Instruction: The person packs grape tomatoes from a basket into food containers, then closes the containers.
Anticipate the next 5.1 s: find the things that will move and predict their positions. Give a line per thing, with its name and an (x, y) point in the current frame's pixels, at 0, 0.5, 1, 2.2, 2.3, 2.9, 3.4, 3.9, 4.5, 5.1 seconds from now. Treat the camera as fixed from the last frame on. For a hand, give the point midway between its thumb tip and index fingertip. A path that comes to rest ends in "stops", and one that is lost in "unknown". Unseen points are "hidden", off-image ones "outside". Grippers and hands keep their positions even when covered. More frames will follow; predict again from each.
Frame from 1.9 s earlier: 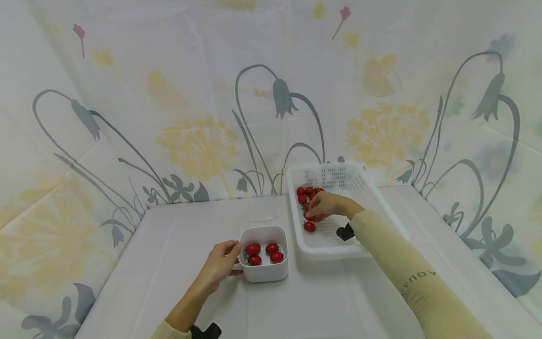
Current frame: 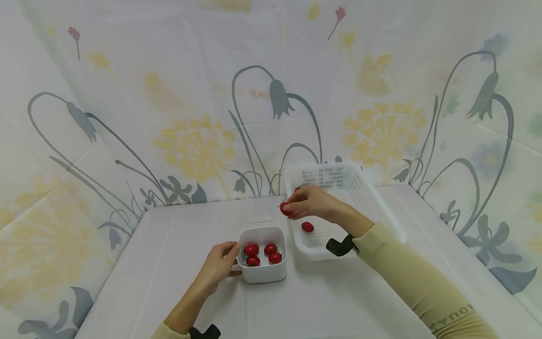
red grape tomato: (286, 208) (268, 218) (256, 237) (254, 248) (254, 249) (259, 252) (263, 254) stops
right hand: (288, 209) (270, 217) (258, 236) (253, 250) (253, 250) (259, 252) (275, 236) (294, 208) (308, 200) (310, 214)

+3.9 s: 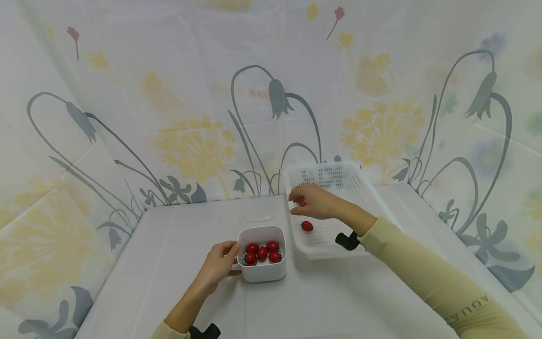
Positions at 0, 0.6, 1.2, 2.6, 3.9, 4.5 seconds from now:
red grape tomato: (307, 226) (307, 226) (307, 226) (303, 217) (295, 208) (278, 223)
right hand: (293, 208) (307, 199) (309, 214) (305, 219) (296, 208) (280, 223)

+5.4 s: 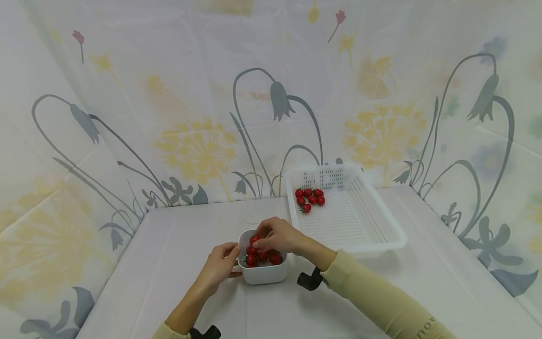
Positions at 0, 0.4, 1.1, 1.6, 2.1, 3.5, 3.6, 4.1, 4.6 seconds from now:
right hand: (257, 241) (254, 244) (252, 247) (252, 250) (253, 247) (307, 207) (310, 204) (313, 202) (311, 206)

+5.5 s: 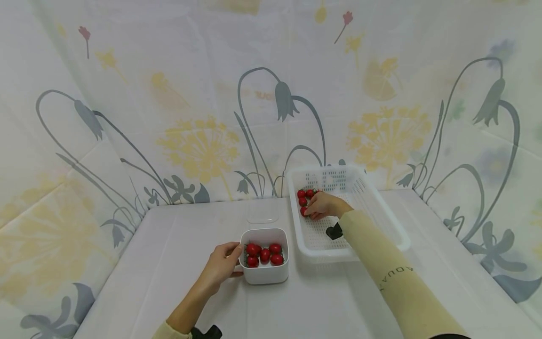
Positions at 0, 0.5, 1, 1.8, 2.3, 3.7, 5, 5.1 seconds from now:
red grape tomato: (305, 212) (306, 212) (306, 208) (304, 206) (296, 211) (257, 249) (262, 261) (263, 262)
right hand: (307, 213) (304, 212) (305, 208) (305, 207) (298, 214) (259, 251) (260, 252) (263, 248)

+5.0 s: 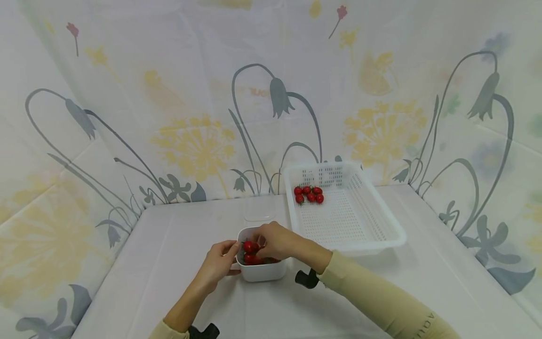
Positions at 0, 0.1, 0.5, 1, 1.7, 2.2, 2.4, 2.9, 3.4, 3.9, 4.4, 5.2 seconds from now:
red grape tomato: (319, 198) (319, 198) (319, 198) (319, 198) (319, 198) (317, 200) (315, 202) (311, 207) (304, 208) (302, 209) (301, 211) (289, 221)
right hand: (257, 250) (260, 246) (280, 232) (311, 202) (326, 193) (322, 200) (319, 202) (312, 207) (305, 207) (304, 207) (303, 210) (291, 221)

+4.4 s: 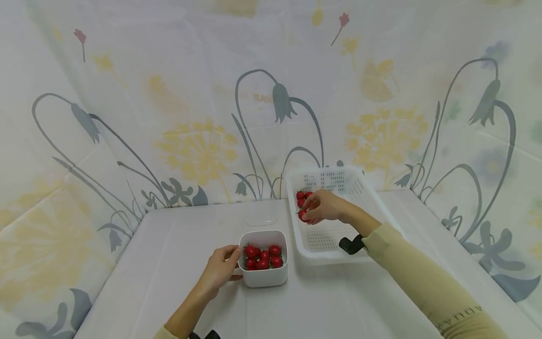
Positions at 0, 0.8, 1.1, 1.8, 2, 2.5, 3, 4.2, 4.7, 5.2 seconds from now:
red grape tomato: (303, 216) (292, 225) (285, 232) (261, 247) (258, 250) (255, 256) (255, 262) stops
right hand: (305, 215) (294, 225) (287, 232) (264, 246) (259, 251) (257, 256) (259, 256) (303, 216) (318, 196) (319, 198)

